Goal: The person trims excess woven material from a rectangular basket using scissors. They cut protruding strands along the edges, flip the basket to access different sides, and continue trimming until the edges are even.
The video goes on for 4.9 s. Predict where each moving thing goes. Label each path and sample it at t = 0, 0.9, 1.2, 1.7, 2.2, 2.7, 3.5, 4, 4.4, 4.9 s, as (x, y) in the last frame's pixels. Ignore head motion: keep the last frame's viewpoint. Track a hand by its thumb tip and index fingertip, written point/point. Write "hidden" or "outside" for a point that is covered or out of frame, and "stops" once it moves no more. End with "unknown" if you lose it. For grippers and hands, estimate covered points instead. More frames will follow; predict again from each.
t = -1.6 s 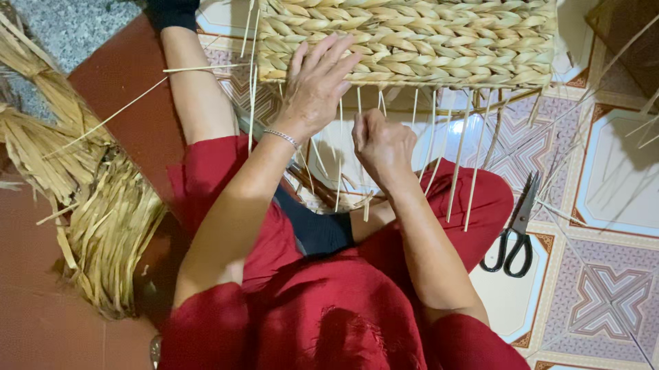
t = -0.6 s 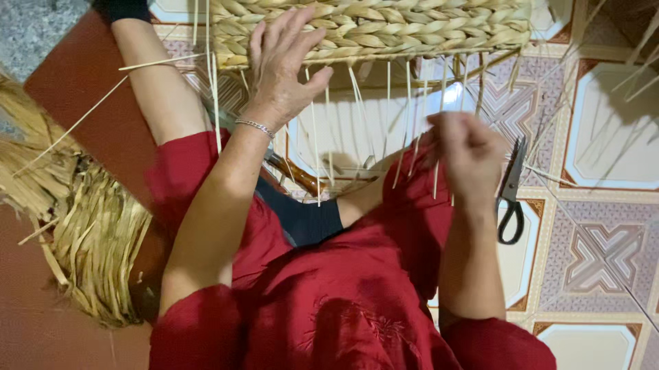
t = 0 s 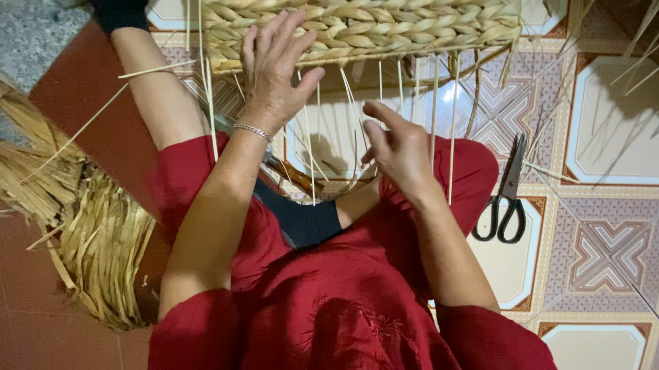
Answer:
rectangular woven basket with yellow frame: (360, 10) (358, 1) (356, 3) (356, 14) (354, 13) (360, 9) outside outside outside outside
left hand: (321, 76)/(313, 35) (338, 85)/(313, 30) (337, 88)/(324, 21) (335, 88)/(328, 23) (377, 78)/(369, 10) (384, 73)/(384, 7) (408, 58)/(416, 7) (419, 75)/outside (400, 55)/outside (406, 65)/outside
right hand: (369, 125)/(368, 109) (339, 102)/(342, 101) (336, 120)/(338, 97) (377, 107)/(382, 94) (362, 102)/(374, 105) (455, 116)/(451, 112) (420, 121)/(427, 139) (417, 130)/(421, 115) (499, 118)/(492, 113) (418, 97)/(421, 89)

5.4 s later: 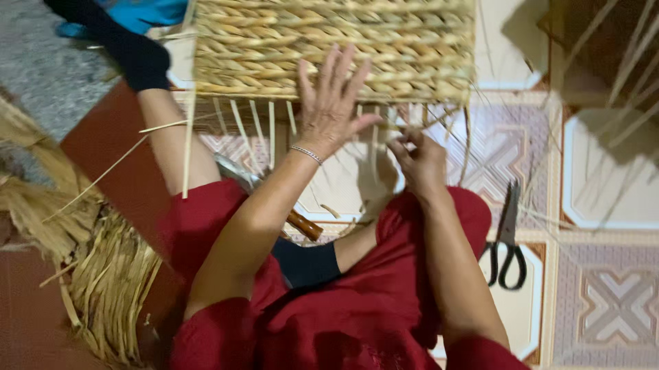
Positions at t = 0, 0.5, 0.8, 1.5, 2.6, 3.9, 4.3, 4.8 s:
rectangular woven basket with yellow frame: (335, 36) (342, 45) (339, 55) outside outside (258, 18) (305, 73) (332, 115)
left hand: (383, 121)/(368, 56) (215, 26)/(210, 30) (213, 21)/(208, 36) outside (163, 70)/(172, 46) (150, 115)/(149, 84) (194, 129)/(189, 99) (212, 143)/(229, 136)
right hand: (392, 142)/(402, 132) (519, 73)/(522, 59) (475, 26)/(495, 16) outside (525, 43)/outside outside (466, 83)/(473, 92) (452, 141)/(444, 129)

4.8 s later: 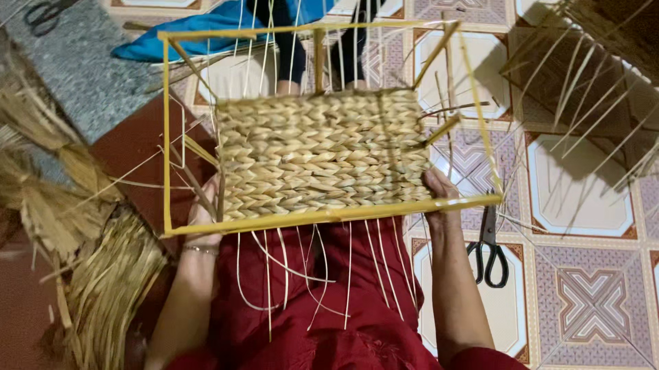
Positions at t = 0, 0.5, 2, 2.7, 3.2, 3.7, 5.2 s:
rectangular woven basket with yellow frame: (324, 152) (327, 188) (329, 178) (326, 181) (323, 185) (328, 186) (322, 184)
large black-handled scissors: (488, 236) (488, 236) (401, 256) (391, 245) (372, 244) (386, 252) (415, 260)
left hand: (212, 178)/(227, 172) (221, 206)/(232, 203) (320, 209)/(317, 204) (316, 209)/(315, 204) (323, 210)/(320, 209) (308, 192)/(307, 191) (386, 209)/(387, 209)
right hand: (430, 173)/(423, 164) (462, 227)/(453, 228) (393, 296)/(407, 252) (400, 287)/(403, 248) (387, 277)/(386, 243) (395, 283)/(396, 252) (436, 281)/(391, 276)

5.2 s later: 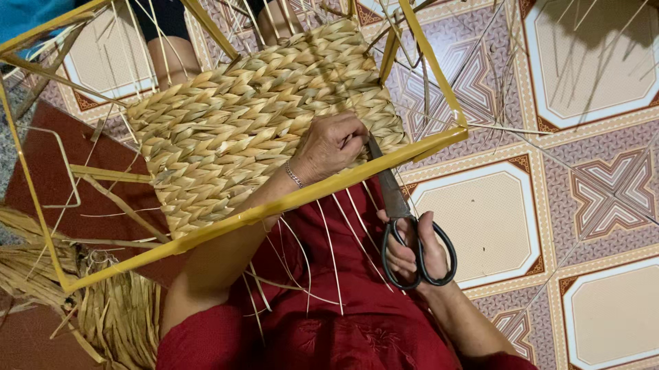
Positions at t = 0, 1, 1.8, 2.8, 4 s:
rectangular woven basket with yellow frame: (263, 128) (267, 128) (274, 143) (276, 149) (275, 149)
large black-handled scissors: (397, 211) (399, 214) (398, 218) (379, 193) (359, 182)
left hand: (358, 136)/(360, 135) (349, 122)/(348, 121) (328, 140)/(326, 141) (330, 127)/(327, 132) (248, 92)/(252, 90)
right hand: (433, 213)/(379, 216) (437, 231)/(381, 208) (421, 236)/(396, 233) (392, 225)/(392, 184) (360, 217)/(376, 170)

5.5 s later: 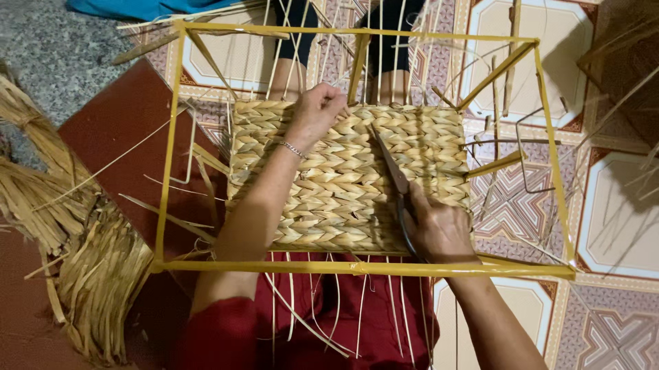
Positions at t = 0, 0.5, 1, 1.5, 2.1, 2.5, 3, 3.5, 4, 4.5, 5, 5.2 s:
large black-handled scissors: (403, 188) (402, 182) (399, 175) (383, 161) (384, 159) (380, 162) (371, 159) (384, 172) (408, 199) (413, 205) (436, 194) (447, 202)
left hand: (344, 100)/(341, 101) (352, 103)/(349, 110) (339, 103)/(338, 109) (328, 110)/(328, 116) (335, 103)/(335, 108) (334, 103)/(335, 104) (337, 104)/(336, 104) (329, 98)/(328, 103) (331, 101)/(332, 103) (335, 111)/(338, 111) (331, 118)/(342, 110) (355, 119)/(363, 117)
right hand: (403, 207)/(413, 182) (391, 211)/(422, 177) (398, 205)/(415, 165) (383, 189)/(395, 150) (386, 191)/(396, 151) (379, 193)/(390, 153) (373, 184)/(381, 144) (406, 187)/(392, 157) (408, 219)/(425, 188) (408, 227)/(429, 198) (427, 213)/(446, 194) (465, 213)/(436, 223)

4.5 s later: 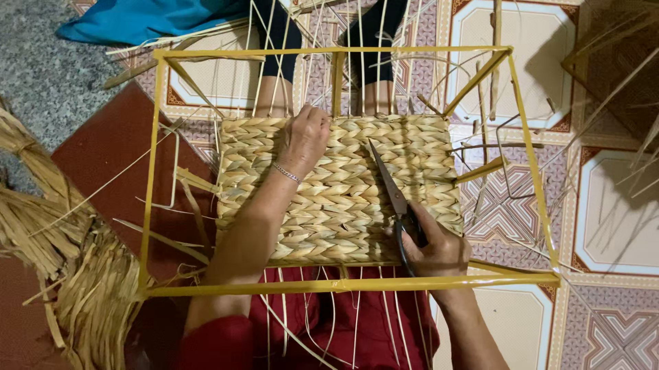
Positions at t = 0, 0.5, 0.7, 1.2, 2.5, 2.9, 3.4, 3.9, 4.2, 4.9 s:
rectangular woven basket with yellow frame: (338, 189) (336, 187) (334, 188) (332, 192) (337, 192) (337, 190) (339, 189) (347, 179) stops
large black-handled scissors: (401, 208) (422, 195) (433, 202) (415, 199) (416, 197) (420, 203) (421, 202) (440, 238) (441, 232) (443, 230)
left hand: (323, 120)/(326, 120) (319, 128)/(329, 119) (343, 127)/(350, 124) (364, 113)/(369, 121) (365, 112)/(365, 109) (398, 119)/(399, 123) (392, 114)/(388, 119) (390, 159)/(384, 160) (387, 156)/(385, 155) (377, 145)/(382, 153)
right hand: (397, 229)/(416, 200) (413, 215)/(432, 195) (450, 212)/(424, 224) (452, 193)/(395, 201) (449, 199)/(396, 189) (455, 206)/(400, 195) (452, 202)/(399, 194) (462, 249)/(433, 279) (467, 253)/(432, 269) (431, 247)/(450, 217)

